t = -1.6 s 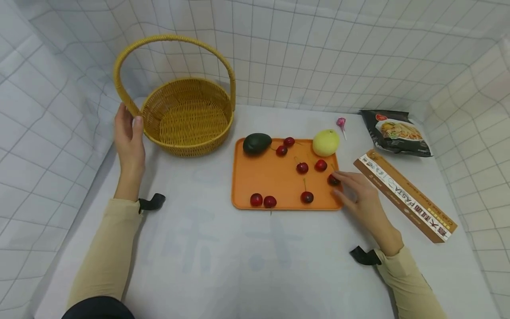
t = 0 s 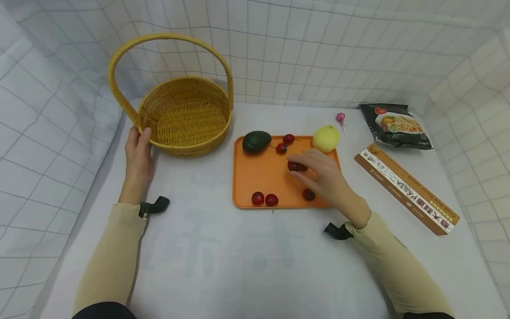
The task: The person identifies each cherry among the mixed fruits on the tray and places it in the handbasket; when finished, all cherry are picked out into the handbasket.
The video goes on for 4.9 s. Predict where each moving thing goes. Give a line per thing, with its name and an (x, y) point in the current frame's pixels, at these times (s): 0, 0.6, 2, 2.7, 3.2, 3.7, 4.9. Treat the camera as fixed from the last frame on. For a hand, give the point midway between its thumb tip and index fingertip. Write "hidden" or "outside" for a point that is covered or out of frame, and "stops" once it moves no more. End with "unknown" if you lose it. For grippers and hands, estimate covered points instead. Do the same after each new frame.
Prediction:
dark red cherry: (293, 166) (234, 133) (194, 128) stops
red cherry: (257, 198) (257, 198) (257, 198) (257, 198) (257, 198) (257, 194) (219, 144)
right hand: (282, 169) (222, 134) (258, 148) (251, 184) (242, 197) (245, 195) (206, 144)

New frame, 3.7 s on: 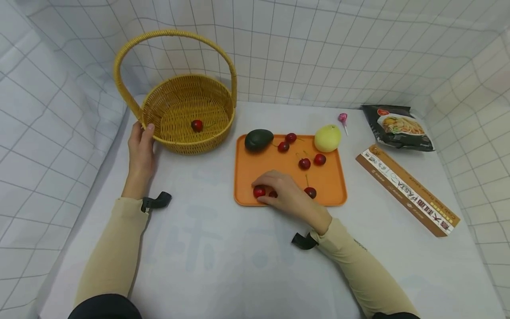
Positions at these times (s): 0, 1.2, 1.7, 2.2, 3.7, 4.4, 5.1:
red cherry: (259, 191) (222, 141) (215, 131) (200, 114) stops
right hand: (247, 193) (209, 140) (210, 122) (233, 136) (268, 186) (257, 198) (255, 193)

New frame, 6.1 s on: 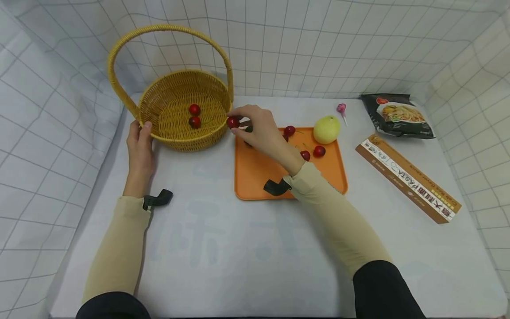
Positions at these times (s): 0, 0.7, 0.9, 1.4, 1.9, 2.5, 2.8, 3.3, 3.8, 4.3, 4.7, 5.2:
red cherry: (233, 121) (217, 126) stops
dark red cherry: (285, 136) (285, 136) (285, 137) (284, 139) (283, 140) (279, 151) (277, 154) (281, 147) (254, 126) (217, 111) stops
right hand: (222, 123) (217, 112) (230, 116) (266, 130) (275, 140) (268, 152) (266, 156) (269, 149) (243, 127) (206, 113) (204, 108) (225, 107)

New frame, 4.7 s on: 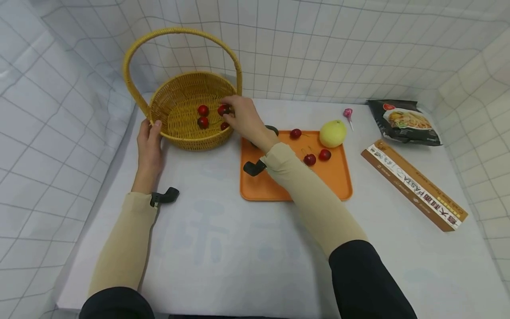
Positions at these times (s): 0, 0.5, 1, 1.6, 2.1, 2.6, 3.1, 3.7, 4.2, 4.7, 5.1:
red cherry: (296, 134) (296, 134) (296, 134) (296, 134) (293, 134) (288, 137) (287, 137) (288, 133) (274, 120) (232, 117) (214, 122)
right hand: (213, 108) (233, 108) (271, 112) (283, 125) (281, 133) (277, 137) (275, 137) (277, 132) (263, 119) (222, 117) (202, 123)

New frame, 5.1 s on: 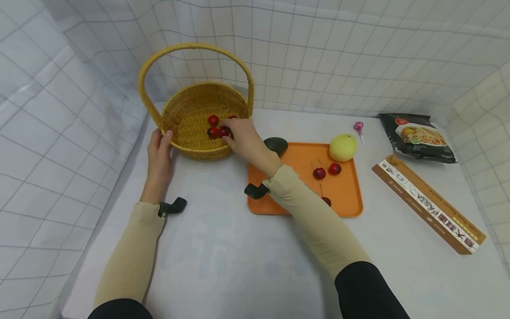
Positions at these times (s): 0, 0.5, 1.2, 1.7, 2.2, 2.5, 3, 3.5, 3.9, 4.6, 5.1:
red cherry: (225, 132) (208, 142) stops
red cherry: (319, 174) (319, 174) (319, 174) (319, 174) (319, 174) (315, 177) (305, 176) (300, 168) (282, 147) (229, 133) (212, 126)
right hand: (212, 133) (217, 131) (268, 143) (297, 157) (310, 166) (305, 174) (295, 176) (289, 168) (270, 148) (219, 131) (201, 124)

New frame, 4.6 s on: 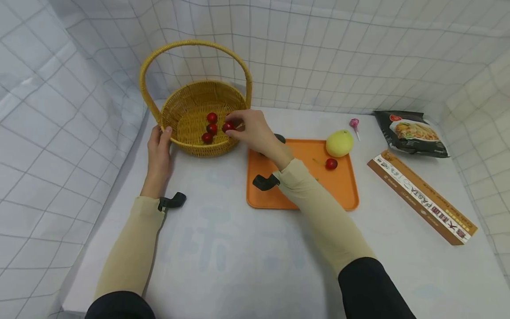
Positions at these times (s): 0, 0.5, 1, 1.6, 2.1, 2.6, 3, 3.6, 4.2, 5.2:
red cherry: (228, 128) (211, 121) (192, 141) stops
red cherry: (331, 164) (331, 164) (331, 164) (331, 164) (331, 164) (331, 164) hidden hidden (326, 169) (314, 163)
right hand: (217, 127) (200, 121) (209, 110) (222, 120) (243, 132) (261, 139) (284, 147) (316, 156) (318, 167) (304, 163)

